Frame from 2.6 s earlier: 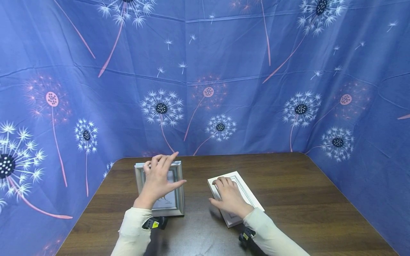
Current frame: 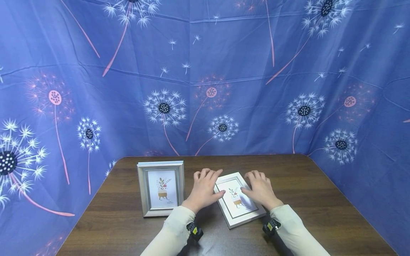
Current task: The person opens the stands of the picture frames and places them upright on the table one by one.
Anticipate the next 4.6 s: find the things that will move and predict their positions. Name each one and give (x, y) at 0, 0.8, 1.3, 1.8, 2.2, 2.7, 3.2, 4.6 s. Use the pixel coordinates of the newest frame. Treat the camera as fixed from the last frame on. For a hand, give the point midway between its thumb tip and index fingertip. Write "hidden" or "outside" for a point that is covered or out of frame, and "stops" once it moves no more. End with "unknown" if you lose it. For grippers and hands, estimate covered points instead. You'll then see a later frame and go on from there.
left hand: (228, 182) (227, 182) (225, 182) (223, 182) (223, 184) (221, 186) (221, 187) (225, 179)
right hand: (248, 184) (254, 184) (257, 186) (260, 186) (261, 188) (261, 189) (262, 189) (267, 184)

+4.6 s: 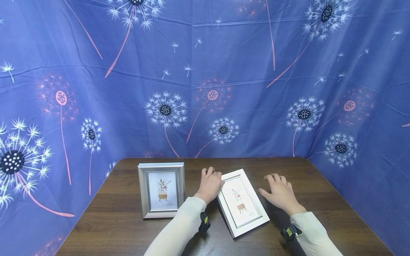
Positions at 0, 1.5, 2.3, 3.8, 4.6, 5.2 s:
white picture frame: (240, 202) (244, 199) (245, 198) (238, 196) (234, 194) (233, 193)
left hand: (226, 181) (238, 176) (241, 178) (241, 180) (239, 182) (236, 184)
right hand: (267, 186) (277, 183) (280, 183) (279, 186) (277, 187) (276, 188)

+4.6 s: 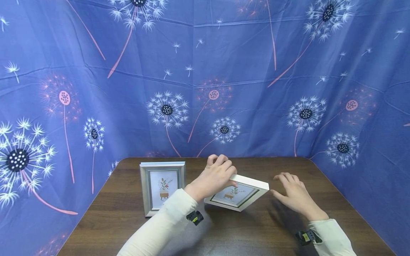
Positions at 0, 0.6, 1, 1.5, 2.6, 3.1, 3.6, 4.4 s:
white picture frame: (234, 193) (234, 192) (235, 193) (237, 194) (242, 197) (243, 198) (244, 198) hidden
left hand: (239, 182) (237, 183) (236, 185) (234, 184) (229, 186) stops
right hand: (278, 187) (277, 188) (277, 189) (276, 190) (272, 189) (269, 188) (266, 188) (256, 187)

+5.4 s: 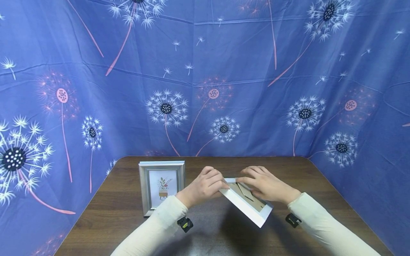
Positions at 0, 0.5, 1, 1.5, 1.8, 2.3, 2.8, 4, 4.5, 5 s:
right hand: (249, 187) (248, 187) (250, 186) (252, 185) (252, 184) (254, 183) (258, 181) (257, 181) (260, 180) (263, 179)

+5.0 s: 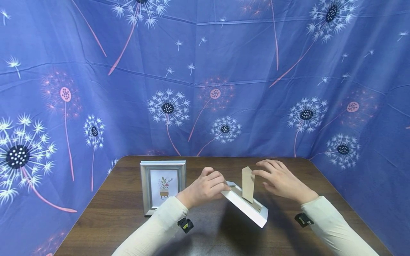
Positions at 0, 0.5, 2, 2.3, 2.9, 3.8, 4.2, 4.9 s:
white picture frame: (245, 202) (244, 200) (241, 192) (239, 191) (236, 189) (231, 191) stops
left hand: (232, 192) (232, 191) (233, 185) (233, 184) (232, 181) (229, 177) stops
right hand: (264, 180) (269, 179) (277, 181) (277, 182) (274, 185) (269, 192) (264, 196) (258, 202)

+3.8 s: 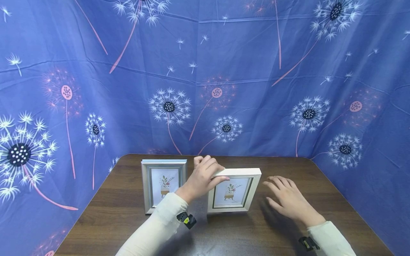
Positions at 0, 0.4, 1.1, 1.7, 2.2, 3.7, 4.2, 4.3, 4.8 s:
white picture frame: (232, 191) (232, 191) (233, 192) (234, 193) (233, 192) (228, 183) stops
left hand: (230, 177) (230, 176) (230, 174) (231, 174) (231, 172) (227, 160) stops
right hand: (271, 192) (265, 196) (259, 202) (256, 206) (255, 206) (250, 200) stops

